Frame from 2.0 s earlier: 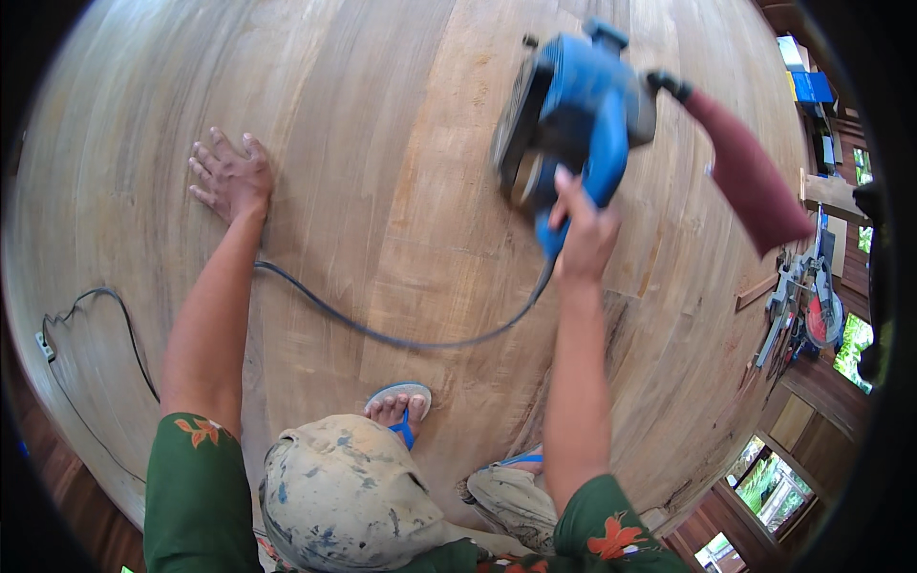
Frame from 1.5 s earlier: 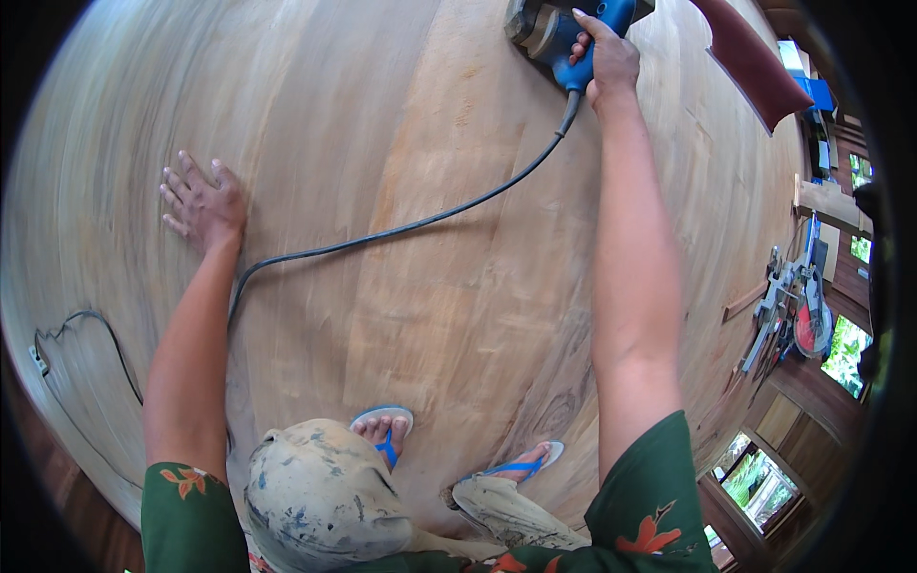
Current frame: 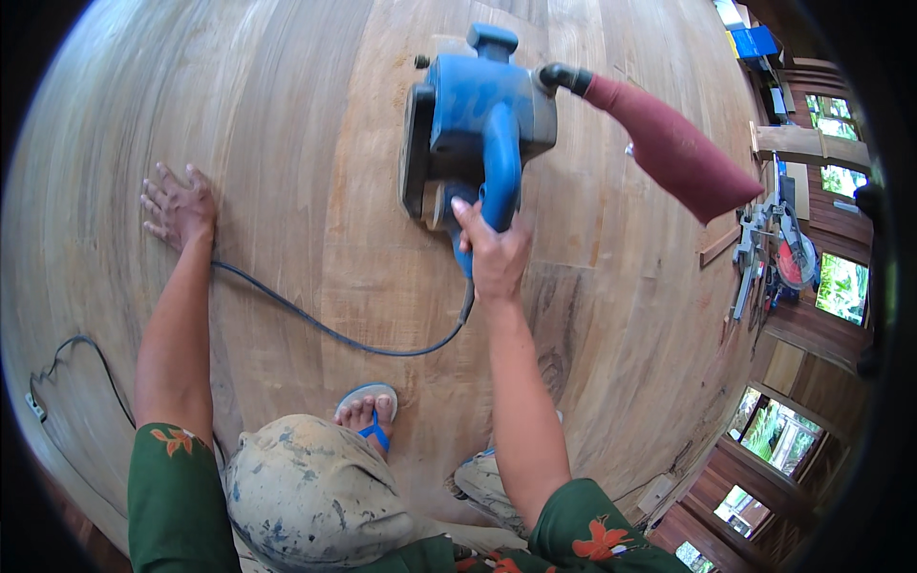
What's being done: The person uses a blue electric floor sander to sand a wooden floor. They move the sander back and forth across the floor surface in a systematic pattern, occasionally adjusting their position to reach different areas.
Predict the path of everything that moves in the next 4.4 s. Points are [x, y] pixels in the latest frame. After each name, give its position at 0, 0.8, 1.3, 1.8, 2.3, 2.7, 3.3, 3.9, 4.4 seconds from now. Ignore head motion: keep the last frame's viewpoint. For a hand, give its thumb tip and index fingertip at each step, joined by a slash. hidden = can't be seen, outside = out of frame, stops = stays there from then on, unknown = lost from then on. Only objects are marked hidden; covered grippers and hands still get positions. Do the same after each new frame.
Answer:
blue electric sander with red dust bag: [480, 132] [509, 39] [509, 11] [493, 74] [466, 206] [482, 104] outside [460, 155] [480, 30]
right hand: [459, 205]/[469, 224] [504, 66]/[509, 85] [499, 30]/[502, 40] [470, 128]/[475, 147] [439, 290]/[447, 301] [457, 169]/[463, 189] [461, 8]/[468, 24] [432, 240]/[438, 236] [460, 72]/[461, 93]

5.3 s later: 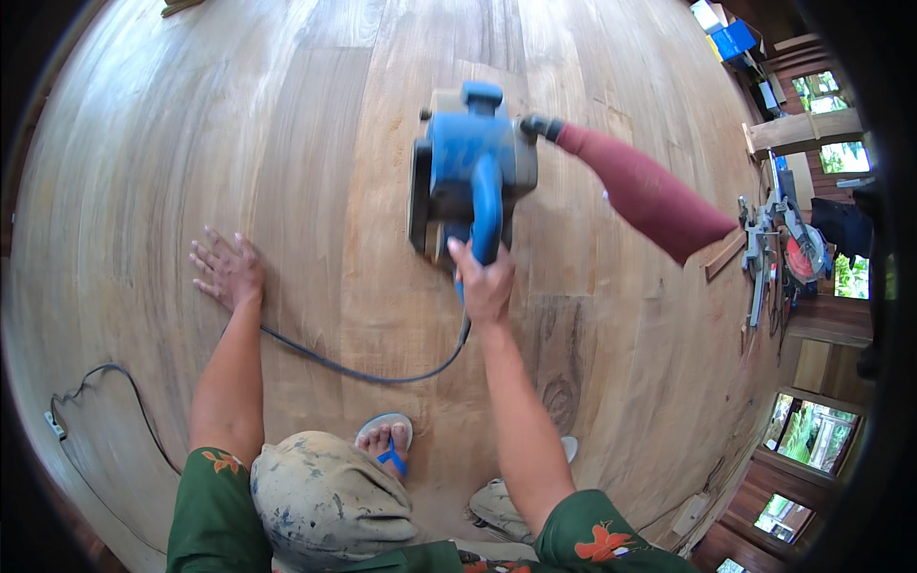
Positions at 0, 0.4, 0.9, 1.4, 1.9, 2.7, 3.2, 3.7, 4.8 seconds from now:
blue electric sander with red dust bag: [471, 172] [478, 260] [459, 55] [466, 144] [469, 279] [466, 39] [474, 117] [491, 232] [493, 68]
right hand: [454, 242]/[465, 254] [459, 331]/[469, 342] [453, 74]/[460, 85] [457, 202]/[466, 216] [453, 355]/[459, 363] [452, 60]/[457, 74] [466, 161]/[477, 171] [468, 298]/[483, 291] [477, 106]/[493, 102]

